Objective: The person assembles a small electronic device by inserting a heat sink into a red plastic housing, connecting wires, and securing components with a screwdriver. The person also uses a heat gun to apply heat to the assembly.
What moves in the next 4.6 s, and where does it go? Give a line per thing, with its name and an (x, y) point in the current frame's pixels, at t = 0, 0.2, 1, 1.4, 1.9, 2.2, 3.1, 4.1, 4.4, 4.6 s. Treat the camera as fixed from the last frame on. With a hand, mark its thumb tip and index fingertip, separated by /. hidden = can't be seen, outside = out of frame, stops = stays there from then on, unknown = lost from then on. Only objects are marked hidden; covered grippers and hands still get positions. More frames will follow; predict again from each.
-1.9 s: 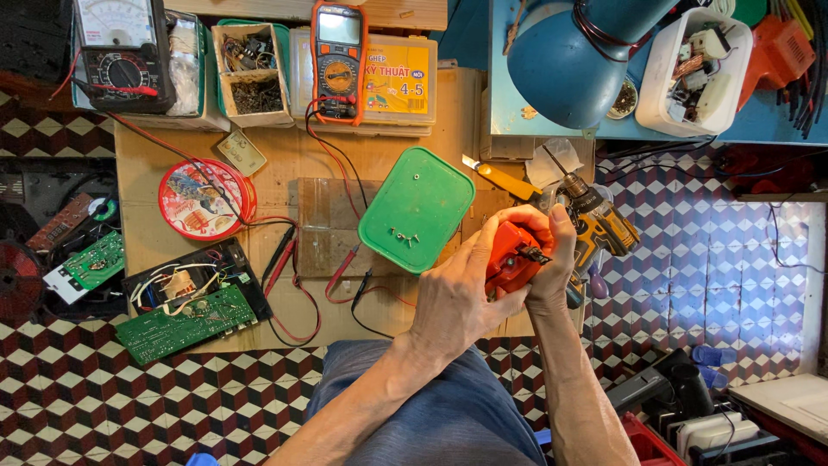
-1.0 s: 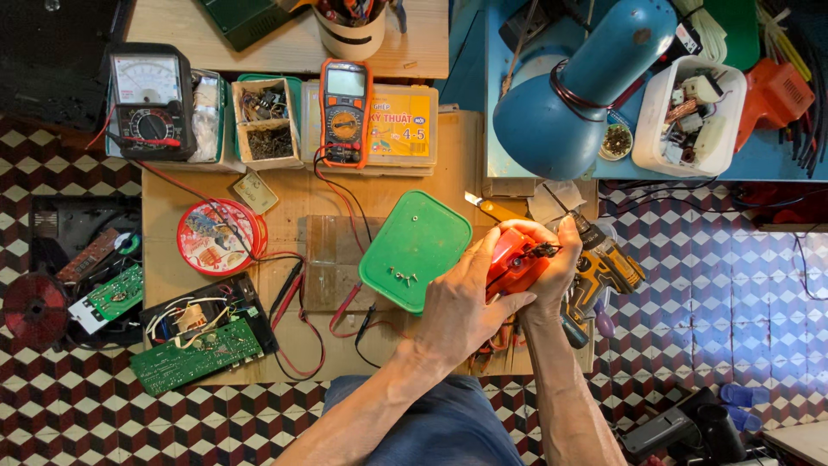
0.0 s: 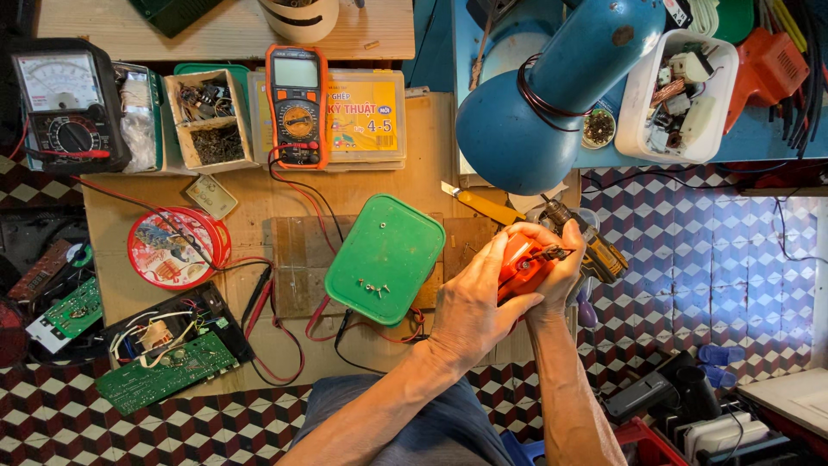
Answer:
red soldering gun body: (524, 264) (523, 266) (472, 278) (378, 275) (386, 260) (386, 255) (403, 279) (381, 277) (370, 278) (362, 269)
red soldering gun cover half: (511, 278) (510, 280) (488, 275) (396, 250) (406, 229) (403, 225) (407, 233) (273, 234) (275, 242) (260, 235)
left hand: (537, 302)/(500, 228) (537, 306)/(502, 231) (493, 313)/(456, 255) (360, 276)/(366, 247) (363, 261)/(368, 241) (361, 266)/(373, 248) (405, 277)/(373, 226) (255, 241)/(203, 223) (247, 247)/(226, 229) (320, 290)/(304, 254)
right hand: (580, 229)/(514, 234) (578, 230)/(513, 237) (512, 218)/(472, 246) (417, 221)/(409, 202) (384, 315)/(421, 264) (389, 306)/(410, 268) (392, 322)/(422, 283) (438, 323)/(439, 306) (382, 291)/(403, 267) (358, 268)/(390, 238)

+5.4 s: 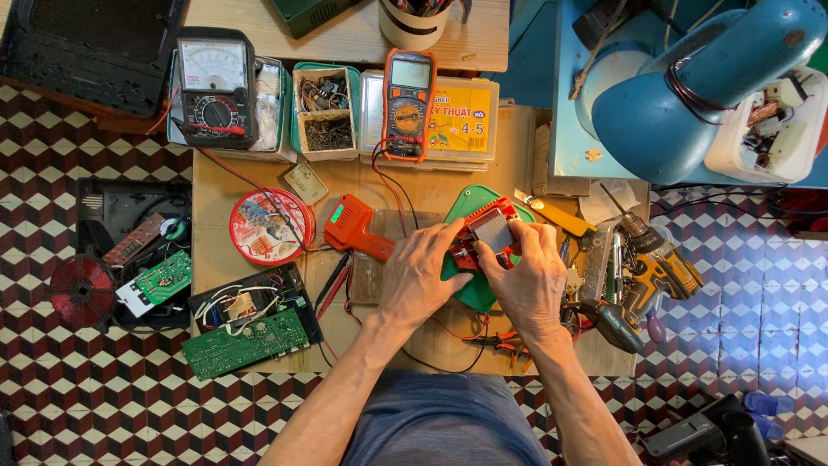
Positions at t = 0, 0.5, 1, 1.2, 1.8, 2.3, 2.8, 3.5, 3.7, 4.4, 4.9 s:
red soldering gun body: (484, 238) (484, 235) (499, 233) (508, 226) (562, 225) stops
left hand: (467, 280)/(458, 219) (470, 272)/(458, 216) (446, 227)/(454, 221) (466, 209)/(470, 207) (481, 211)/(479, 212) (495, 251)/(479, 218) (493, 246)/(481, 216) (485, 229)/(479, 209) (483, 228)/(483, 213) (482, 233)/(486, 223) (480, 232)/(484, 228)
right hand: (483, 247)/(511, 224) (486, 248)/(518, 224) (487, 256)/(521, 233) (485, 255)/(520, 232) (481, 256)/(511, 230) (485, 259)/(511, 233) (484, 257)/(507, 228) (507, 233)/(497, 226) (504, 233)/(489, 224) (495, 242)/(480, 250) (496, 239)/(479, 247)

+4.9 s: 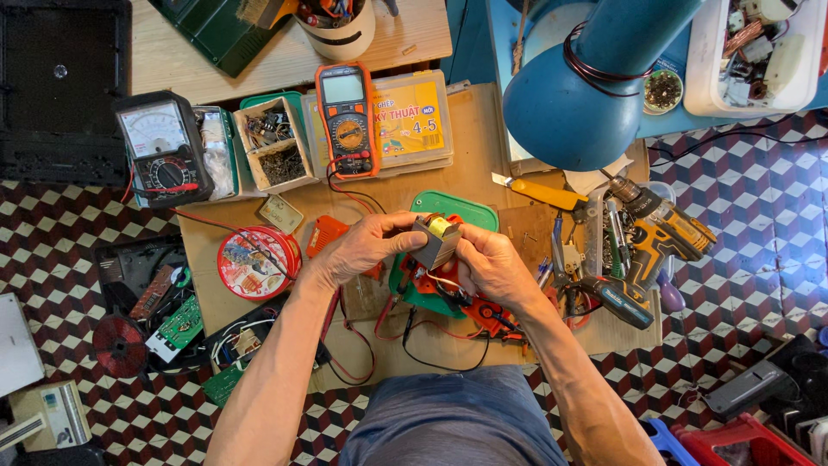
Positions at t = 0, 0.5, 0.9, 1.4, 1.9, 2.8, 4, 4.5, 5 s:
left hand: (423, 241)/(437, 230) (417, 240)/(432, 233) (413, 241)/(429, 239) (410, 234)/(427, 240) (406, 237)/(426, 235) (415, 244)/(434, 229) (426, 252)/(438, 240) (433, 260)/(440, 237) (435, 265)/(443, 240)
right hand: (454, 239)/(439, 249) (451, 254)/(436, 238) (448, 254)/(449, 248) (446, 255)/(448, 250) (457, 246)/(441, 236) (455, 234)/(443, 228) (463, 257)/(464, 245) (467, 257)/(467, 250) (466, 255)/(469, 238)

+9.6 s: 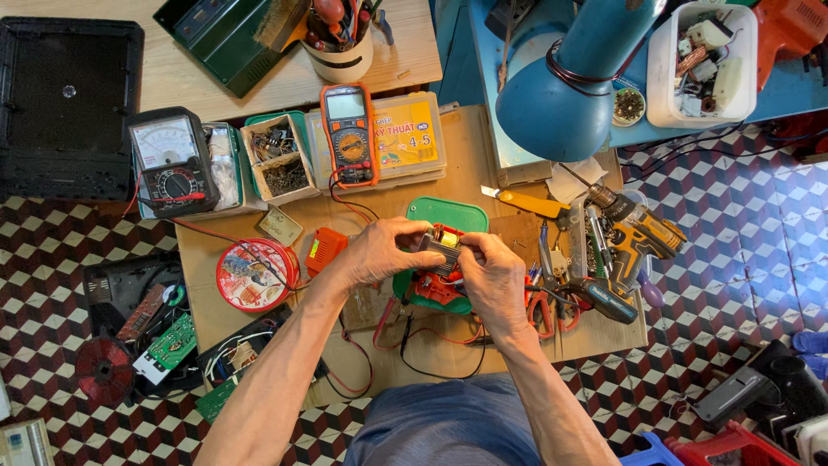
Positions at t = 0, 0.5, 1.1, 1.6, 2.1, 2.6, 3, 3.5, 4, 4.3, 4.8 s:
red soldering gun body: (439, 283) (439, 283) (439, 283) (439, 283) (439, 283) (469, 294) (455, 271) stops
left hand: (440, 263)/(437, 241) (439, 256)/(442, 238) (444, 259)/(436, 236) (445, 258)/(440, 239) (443, 255)/(434, 234) (445, 267)/(441, 248) (433, 249)/(424, 219) (423, 253)/(418, 227) (426, 263)/(419, 236) (427, 257)/(423, 231) (432, 247)/(423, 219)
right hand: (463, 247)/(463, 240) (465, 256)/(461, 246) (463, 254)/(463, 255) (469, 252)/(460, 251) (473, 248)/(458, 248) (506, 326)/(520, 271) (483, 310)/(496, 275) (459, 252)/(455, 229) (449, 246)/(437, 226) (454, 240)/(459, 230) (520, 132)/(525, 124)

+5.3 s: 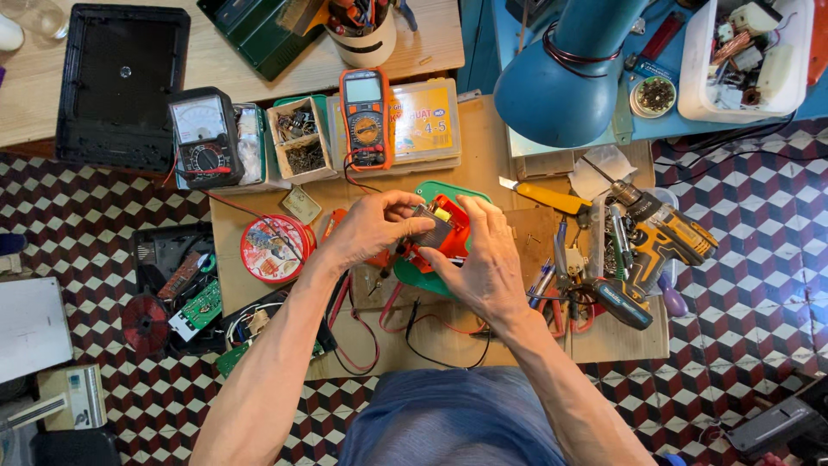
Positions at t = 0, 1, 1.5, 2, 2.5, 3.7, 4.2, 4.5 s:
red soldering gun body: (444, 238) (442, 243) (445, 240) (457, 228) (465, 220) (463, 216) (458, 214) (451, 216)
gray transformer with yellow coil: (432, 227) (448, 227) (446, 224) (452, 220) (459, 212) (454, 204) (449, 200) (446, 203)
left hand: (429, 228)/(420, 202) (371, 221)/(378, 192) (465, 313)/(467, 301) (431, 252)/(446, 254) (429, 251)/(445, 251) (432, 242)/(446, 236) (426, 240)/(445, 236) (435, 265)/(434, 250)
right hand: (427, 254)/(464, 194) (439, 244)/(465, 211) (439, 243)/(462, 208) (441, 239)/(467, 206) (451, 228)/(477, 197) (447, 222)/(469, 188) (440, 219)/(462, 183) (437, 225)/(462, 186)

